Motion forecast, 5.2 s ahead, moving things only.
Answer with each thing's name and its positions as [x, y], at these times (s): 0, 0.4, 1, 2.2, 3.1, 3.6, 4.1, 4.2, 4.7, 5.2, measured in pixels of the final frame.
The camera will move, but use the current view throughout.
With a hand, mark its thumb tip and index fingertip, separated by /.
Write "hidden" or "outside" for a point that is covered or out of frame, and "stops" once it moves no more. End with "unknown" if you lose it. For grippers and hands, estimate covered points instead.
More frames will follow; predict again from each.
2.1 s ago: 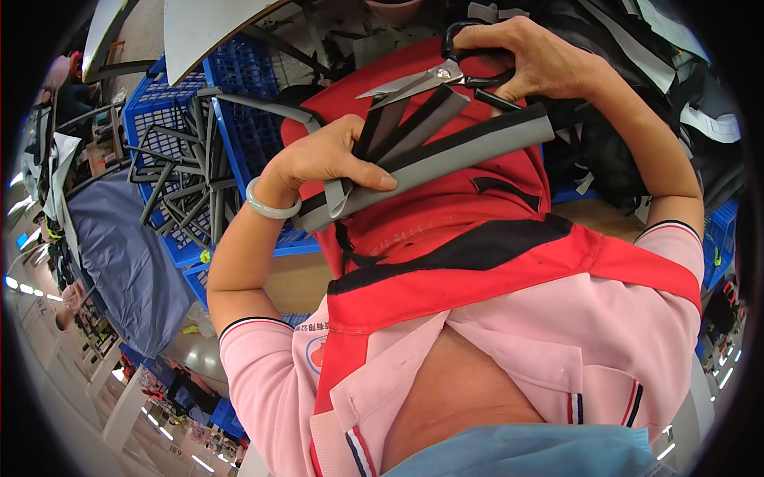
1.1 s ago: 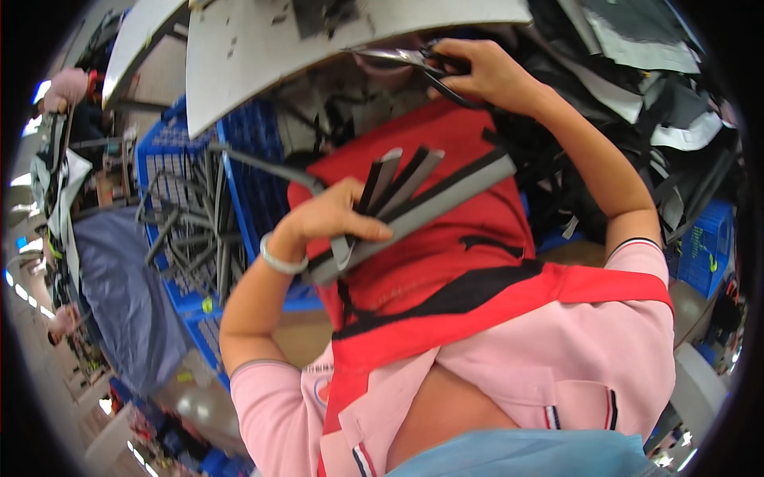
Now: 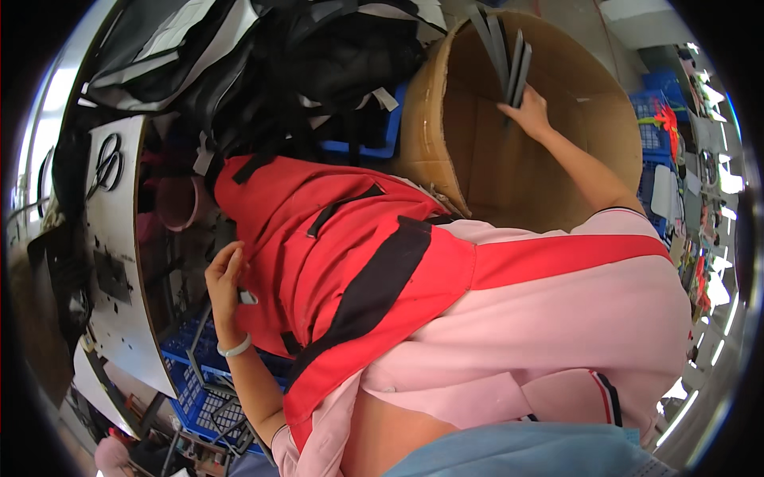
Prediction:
bunch of gray and black strips: hidden [210, 252] [194, 248] [89, 226] [146, 243] [124, 289] [98, 245] [97, 242] [86, 242] [145, 255]
left hand: [238, 250]/[242, 244] [165, 238]/[169, 225] [200, 311]/[212, 312] [99, 301]/[100, 297] [130, 283]/[140, 275] [117, 345]/[132, 319] [113, 313]/[121, 306] [106, 311]/[111, 304] [95, 307]/[98, 299] [122, 287]/[120, 280]
right hand: [503, 102]/[514, 79] [262, 167]/[231, 152] [184, 203]/[191, 216] [104, 257]/[90, 259] [172, 289]/[167, 287] [146, 286]/[117, 278] [114, 240]/[96, 220] [112, 241]/[95, 220] [98, 247]/[80, 226] [171, 300]/[159, 301]

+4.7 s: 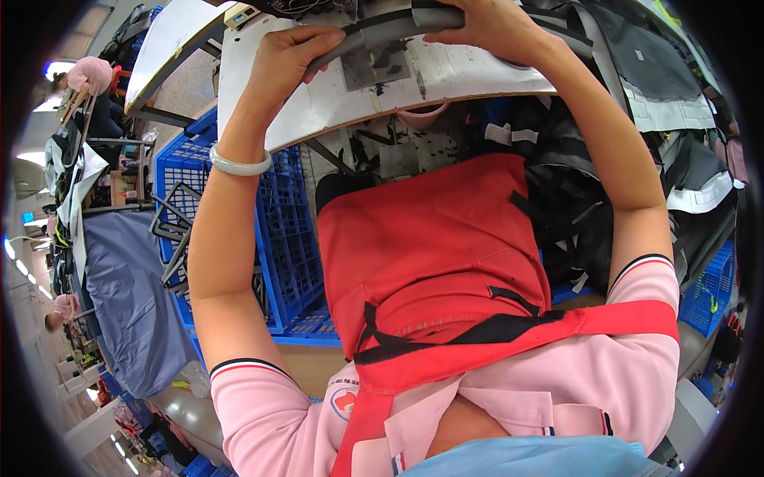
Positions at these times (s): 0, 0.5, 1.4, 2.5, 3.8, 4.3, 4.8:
bunch of gray and black strips: [436, 18] [444, 120] [456, 27] [444, 114] [479, 14] [434, 179] [485, 80]
left hand: [339, 34]/[342, 35] [393, 85]/[391, 75] [347, 47]/[344, 42] [433, 69]/[429, 67] [339, 28]/[339, 23] [390, 84]/[379, 86] [382, 142]/[381, 150]
right hand: [434, 38]/[443, 3] [385, 160]/[374, 138] [468, 47]/[471, 7] [368, 156]/[362, 145] [513, 45]/[500, 13] [442, 176]/[411, 163] [498, 98]/[484, 52]

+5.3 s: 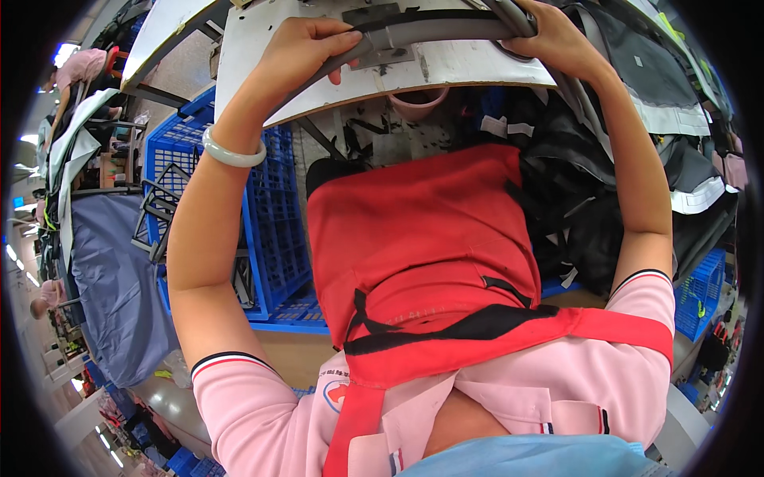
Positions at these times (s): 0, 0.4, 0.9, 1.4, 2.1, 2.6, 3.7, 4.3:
bunch of gray and black strips: [507, 21] [514, 13] [515, 14] [512, 10] [500, 12] [499, 14] [581, 380] hidden
bunch of gray and black strips: hidden hidden hidden hidden [322, 67] [321, 67] [291, 51] [334, 77]
left hand: [360, 35]/[360, 46] [366, 22]/[366, 31] [361, 14]/[361, 21] outside/[345, 2] [321, 62]/[320, 65] [319, 61]/[318, 65] [301, 40]/[296, 44] [340, 64]/[338, 63]
right hand: [512, 44]/[503, 5] [516, 36]/[512, 6] [514, 33]/[510, 3] [511, 27]/outside [501, 36]/[501, 2] [503, 39]/[498, 7] [577, 380]/[583, 370] [647, 306]/[653, 300]

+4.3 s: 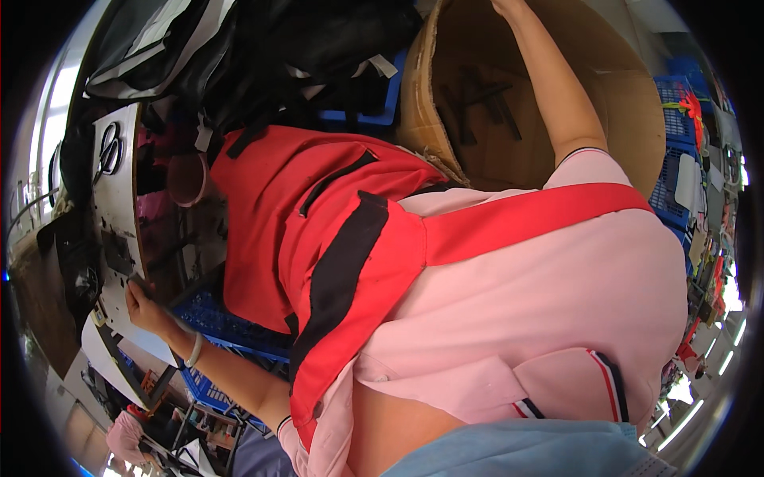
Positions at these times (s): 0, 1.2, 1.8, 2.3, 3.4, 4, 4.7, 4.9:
bunch of gray and black strips: [140, 284] [215, 287] [93, 215] [91, 206] [98, 227] [93, 219] [134, 240] [105, 226]
left hand: [131, 282]/[133, 277] [147, 278]/[167, 267] [102, 276]/[104, 270] [100, 270]/[102, 263] [106, 278]/[106, 271] [99, 272]/[101, 266] [138, 283]/[138, 274] [121, 284]/[124, 271]
right hand: outside [177, 209]/[165, 204] [103, 228]/[95, 229] [98, 229]/[91, 227] [108, 229]/[97, 221] [98, 227]/[85, 221] [148, 255]/[132, 256] [120, 228]/[97, 218]

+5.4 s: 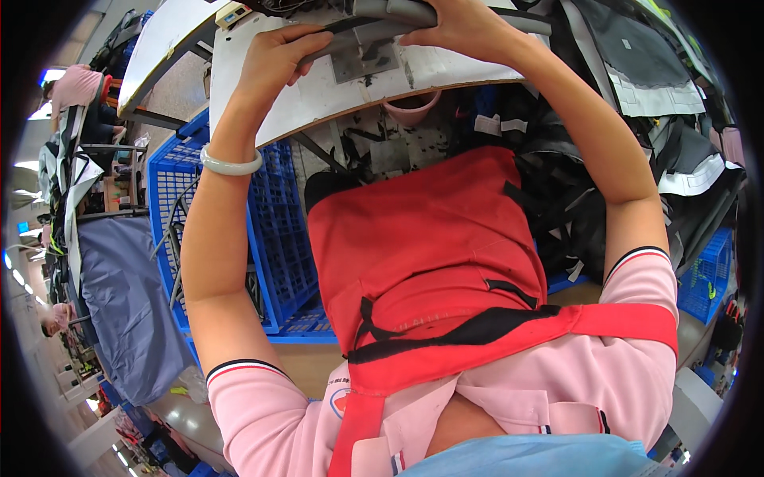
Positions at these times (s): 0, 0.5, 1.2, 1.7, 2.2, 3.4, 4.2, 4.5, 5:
bunch of gray and black strips: [418, 14] [402, 7] [438, 52] [458, 16] [517, 47] [622, 345] hidden hidden hidden
long gray and black strip: hidden hidden hidden hidden hidden [302, 90] [344, 87] [346, 64] [340, 32]
left hand: [327, 37]/[328, 33] [309, 21]/[316, 21] [337, 97]/[345, 108] [338, 35]/[338, 37] [309, 13]/[317, 17] [302, 84]/[304, 84] [349, 80]/[349, 81] [346, 54]/[344, 58] [344, 25]/[341, 26]
right hand: [409, 41]/outside [400, 19]/outside [446, 78]/[433, 29] [454, 36]/outside [447, 8]/outside [611, 363]/[615, 354] [364, 65]/[361, 66] [357, 51]/[357, 53] [361, 16]/[356, 22]

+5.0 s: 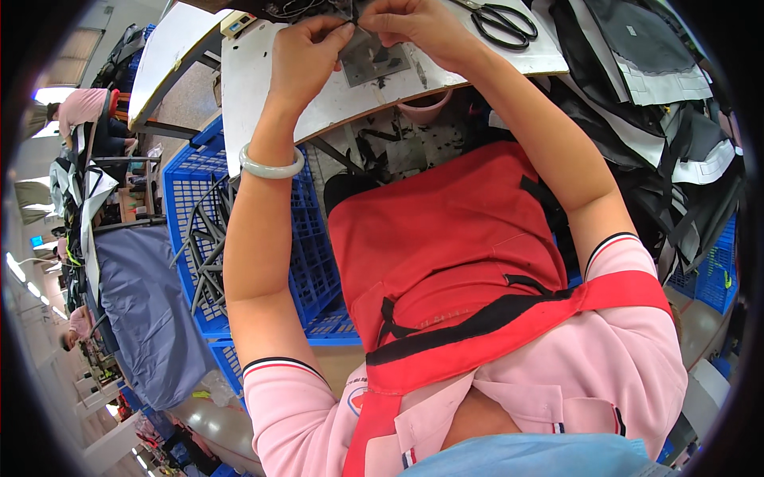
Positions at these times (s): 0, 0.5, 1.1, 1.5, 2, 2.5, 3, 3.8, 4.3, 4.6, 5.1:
long gray and black strip: [349, 36] [310, 100] [396, 158] [383, 137] [399, 182] [368, 208] [384, 199] [409, 279] stops
left hand: [351, 28]/[349, 30] [319, 48]/[316, 47] [380, 153]/[381, 165] [280, 115]/[273, 78] unknown
right hand: [368, 18]/[364, 25] [383, 41]/[384, 48] [442, 144]/[425, 114] [443, 115]/[423, 86] [453, 167]/[441, 142] [456, 197]/[446, 170] [442, 198]/[432, 173] unknown

